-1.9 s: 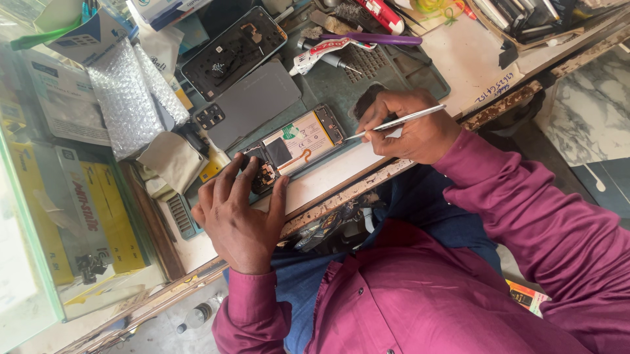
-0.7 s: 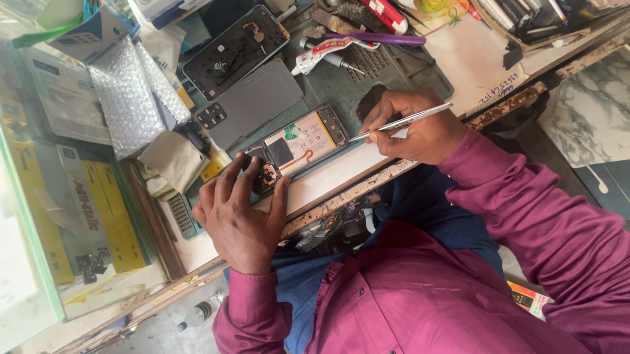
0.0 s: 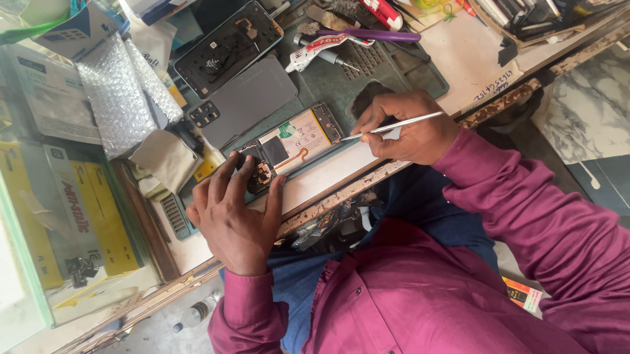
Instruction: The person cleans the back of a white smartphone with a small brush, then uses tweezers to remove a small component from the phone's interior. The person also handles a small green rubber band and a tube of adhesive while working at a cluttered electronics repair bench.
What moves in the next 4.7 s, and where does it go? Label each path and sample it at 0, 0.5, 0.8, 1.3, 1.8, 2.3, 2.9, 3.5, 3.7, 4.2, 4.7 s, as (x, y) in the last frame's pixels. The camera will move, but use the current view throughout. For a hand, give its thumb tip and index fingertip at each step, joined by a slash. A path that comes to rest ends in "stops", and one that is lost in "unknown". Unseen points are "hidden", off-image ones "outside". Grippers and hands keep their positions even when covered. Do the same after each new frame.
silver metal tweezers: (392, 126) (399, 118) (400, 113) (393, 127) (395, 122) (378, 169) (387, 177) (368, 91) (364, 96) (367, 103) (370, 100)
left hand: (281, 178)/(249, 157) (281, 177)/(249, 156) (281, 178)/(249, 156) (280, 177)/(248, 156) (280, 177)/(248, 157) (318, 195)/(296, 170) (337, 210)/(331, 205) (350, 199)/(318, 168) (332, 161)/(284, 116) (322, 160)/(290, 122) (324, 159)/(290, 120)
right hand: (366, 138)/(377, 130) (369, 133)/(379, 125) (371, 130)/(381, 123) (365, 137)/(376, 127) (365, 132)/(377, 126) (356, 181)/(366, 174) (363, 195)/(364, 188) (347, 106)/(349, 97) (341, 103)/(347, 97) stops

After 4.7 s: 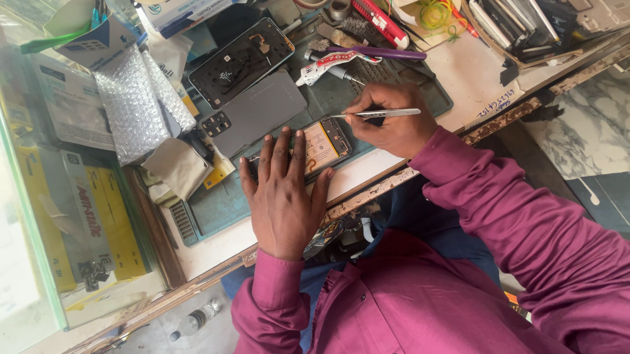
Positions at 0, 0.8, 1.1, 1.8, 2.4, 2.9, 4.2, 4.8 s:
silver metal tweezers: (375, 114) (370, 117) (373, 114) (371, 129) (367, 123) (375, 125) (313, 187) (315, 182)
left hand: (329, 170)/(297, 132) (328, 170)/(297, 132) (330, 169)/(297, 132) (329, 170)/(297, 132) (330, 171)/(296, 132) (324, 170)/(297, 136) (285, 215)/(248, 172) (285, 211)/(251, 172)
right hand: (347, 118)/(356, 113) (343, 120)/(353, 114) (345, 120)/(354, 113) (346, 128)/(355, 118) (342, 126)/(350, 117) (348, 127)/(354, 119) (292, 195)/(298, 186) (290, 194)/(296, 183)

